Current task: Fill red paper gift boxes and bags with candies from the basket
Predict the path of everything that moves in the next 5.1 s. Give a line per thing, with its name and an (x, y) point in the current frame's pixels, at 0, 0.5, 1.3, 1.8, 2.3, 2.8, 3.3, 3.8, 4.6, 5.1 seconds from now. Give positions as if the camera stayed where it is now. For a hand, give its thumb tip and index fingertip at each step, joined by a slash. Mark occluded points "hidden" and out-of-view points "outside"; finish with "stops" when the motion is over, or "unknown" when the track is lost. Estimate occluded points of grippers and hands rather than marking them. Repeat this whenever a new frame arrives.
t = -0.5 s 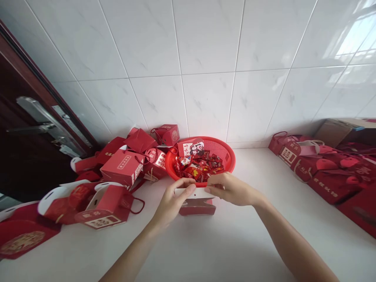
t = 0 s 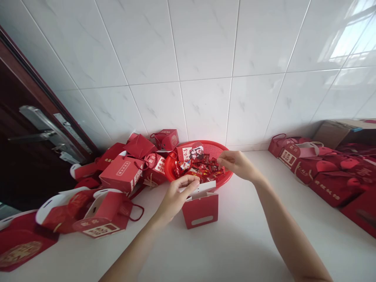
bunch of red candy packets: hidden hidden hidden (208, 172) (215, 160) (209, 162) (217, 162) (216, 161) (224, 148) (222, 149)
left hand: (199, 180)/(200, 182) (194, 184)/(195, 185) (195, 188)/(204, 168) (198, 186)/(204, 171) (198, 166)/(199, 163) (200, 151)/(199, 153) (196, 156)/(198, 153) (206, 178)/(209, 173) (207, 157)/(209, 156) (205, 152)/(207, 148)
right hand: (216, 160)/(220, 167) (206, 157)/(208, 162) (209, 161)/(207, 158) (213, 170)/(206, 169) (217, 153)/(215, 149) (203, 164)/(203, 161) (211, 152)/(215, 153) (212, 150)/(213, 151) (223, 148)/(226, 146) (221, 148)/(224, 147)

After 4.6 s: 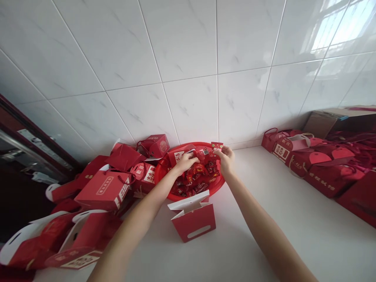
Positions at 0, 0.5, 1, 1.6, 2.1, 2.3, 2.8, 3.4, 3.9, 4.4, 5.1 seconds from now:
bunch of red candy packets: (216, 150) (214, 151) (211, 155) (211, 157) (214, 156) stops
left hand: (200, 160)/(202, 159) (198, 156)/(200, 151) (201, 153)/(201, 154) (204, 158)/(204, 164) (205, 184)/(207, 177) (199, 176)/(201, 177) (199, 181)/(202, 174) (198, 183)/(197, 180) (205, 188)/(202, 189) (200, 194)/(208, 196) (207, 168)/(205, 167)
right hand: (215, 150)/(219, 148) (213, 150)/(217, 149) (206, 153)/(211, 153) (208, 151)/(214, 153) (213, 147)/(218, 151) stops

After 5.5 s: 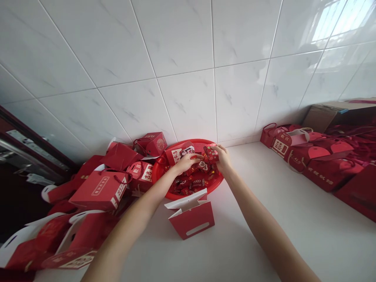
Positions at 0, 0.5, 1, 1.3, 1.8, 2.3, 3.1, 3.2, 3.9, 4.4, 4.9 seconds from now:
bunch of red candy packets: (211, 154) (211, 155) (212, 154) (212, 154) (211, 154) (211, 154) (210, 154) (211, 154) (206, 155) (210, 191) (211, 188)
handful of red and orange wrapped candies: (196, 158) (194, 157) (193, 158) (186, 168) (180, 169) (179, 173) (179, 164) (178, 162) (154, 204) (172, 204) (161, 201)
left hand: (204, 160)/(205, 159) (201, 159)/(203, 156) (196, 157)/(200, 155) (186, 170)/(193, 172) (176, 170)/(186, 171) (175, 176)/(185, 175) (186, 171)/(189, 162) (186, 168)/(188, 157) (164, 211)/(172, 194) (177, 205)/(185, 196) (167, 211)/(184, 187)
right hand: (210, 146)/(213, 147) (210, 146)/(213, 147) (211, 146)/(214, 147) (210, 146)/(213, 147) (209, 146)/(213, 148) (209, 146)/(212, 147) (209, 147)/(211, 147) (209, 147)/(211, 147) (203, 146)/(204, 144) (201, 200)/(195, 189) (202, 194)/(197, 183)

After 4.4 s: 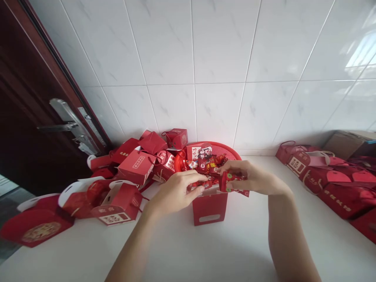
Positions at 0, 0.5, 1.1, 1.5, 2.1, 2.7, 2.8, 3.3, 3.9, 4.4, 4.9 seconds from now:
red paper gift bag with oval window: (210, 207) (210, 207) (210, 207) (210, 207) (209, 205) (208, 206) (208, 206) (208, 206) (208, 207) (210, 203) (223, 209)
bunch of red candy packets: (234, 181) (236, 178) (235, 173) (237, 171) (236, 171) (211, 175) (209, 179) (209, 191) (208, 196) hidden hidden
handful of red and orange wrapped candies: (199, 186) (195, 180) (201, 180) (211, 190) hidden hidden hidden hidden hidden hidden hidden
left hand: (203, 187)/(209, 182) (199, 187)/(213, 173) (211, 176)/(211, 168) (212, 192)/(219, 184) (207, 183)/(213, 181) (205, 197)/(206, 179) (206, 197)/(206, 179) (206, 198)/(210, 181) (206, 198)/(211, 182) (204, 197)/(209, 182) (216, 189)/(220, 173)
right hand: (225, 186)/(220, 178) (229, 181)/(223, 173) (233, 174)/(229, 166) (235, 172)/(230, 165) (234, 172)/(231, 165) (206, 177)/(208, 174) (204, 182)/(204, 180) (211, 191)/(207, 192) (209, 190)/(203, 197) (221, 182)/(215, 169) (247, 178)/(235, 172)

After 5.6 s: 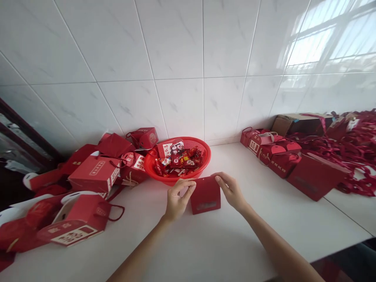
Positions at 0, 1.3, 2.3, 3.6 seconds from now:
red paper gift bag with oval window: (205, 194) (266, 156) stops
left hand: (195, 185)/(196, 185) (194, 202)/(199, 202) (197, 204)/(203, 204) (188, 203)/(194, 202)
right hand: (217, 176)/(211, 179) (262, 165)/(274, 159) (251, 165)/(251, 160) (207, 200)/(202, 200)

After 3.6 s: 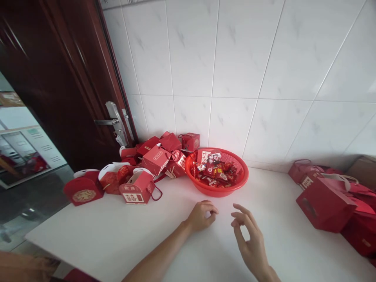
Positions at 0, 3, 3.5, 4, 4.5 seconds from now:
red gift box with round gold emblem: (84, 189) hidden hidden (216, 219) (220, 219)
right hand: (237, 220)/(231, 218) (236, 220)/(230, 220) (234, 219)/(230, 213) (224, 224)/(218, 211) (241, 217)/(233, 204)

